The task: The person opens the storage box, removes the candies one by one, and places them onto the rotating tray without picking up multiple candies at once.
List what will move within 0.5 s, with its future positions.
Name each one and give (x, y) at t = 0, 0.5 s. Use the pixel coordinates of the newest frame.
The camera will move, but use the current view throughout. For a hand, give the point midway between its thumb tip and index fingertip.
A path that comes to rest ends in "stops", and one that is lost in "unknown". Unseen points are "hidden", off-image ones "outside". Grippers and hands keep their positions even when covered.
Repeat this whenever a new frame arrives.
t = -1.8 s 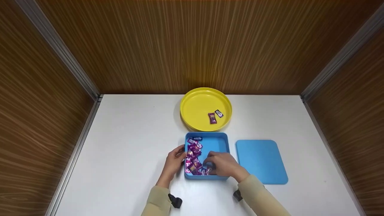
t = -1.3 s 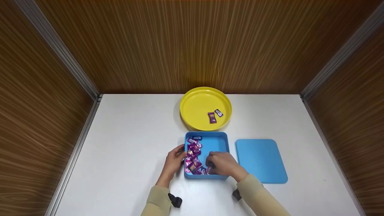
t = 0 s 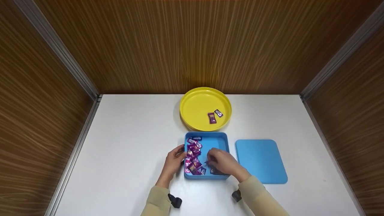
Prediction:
small pink wrapped candy: (208, 163) (209, 153)
right hand: (211, 159) (215, 151)

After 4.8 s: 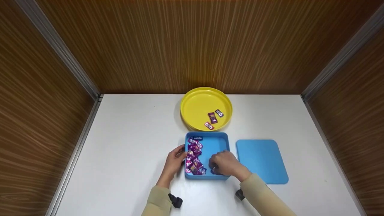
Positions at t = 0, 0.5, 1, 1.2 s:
small purple and white candy: (213, 170) (212, 166) (212, 159) (212, 154)
right hand: (213, 166) (214, 163) (214, 157) (214, 153)

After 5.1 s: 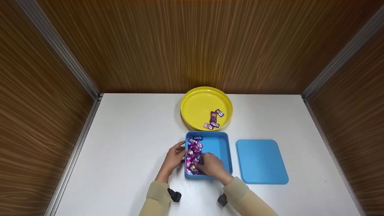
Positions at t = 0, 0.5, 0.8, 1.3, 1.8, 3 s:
large purple wrapped candy: (197, 161) (199, 161) (201, 161) (202, 160) (204, 160) (213, 130)
right hand: (201, 161) (205, 162) (208, 161) (208, 159) (209, 157) (218, 129)

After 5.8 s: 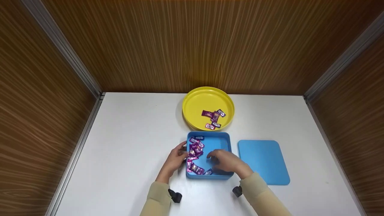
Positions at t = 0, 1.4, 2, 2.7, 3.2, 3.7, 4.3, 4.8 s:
small purple and white candy: (208, 172) (208, 171) (208, 168) (207, 164) (208, 160) (210, 144) (210, 126) (210, 126)
right hand: (213, 161) (210, 165) (207, 166) (211, 161) (212, 157) (214, 142) (217, 124) (217, 122)

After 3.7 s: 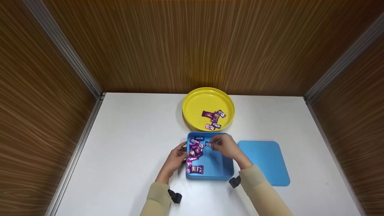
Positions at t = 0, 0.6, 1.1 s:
small purple and white candy: (210, 145) (210, 126) (210, 126)
right hand: (214, 143) (217, 125) (217, 123)

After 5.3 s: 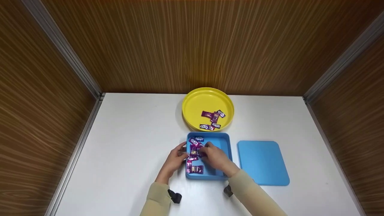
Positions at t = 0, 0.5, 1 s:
large purple wrapped candy: (202, 152) (204, 147) (212, 133)
right hand: (203, 154) (208, 143) (216, 131)

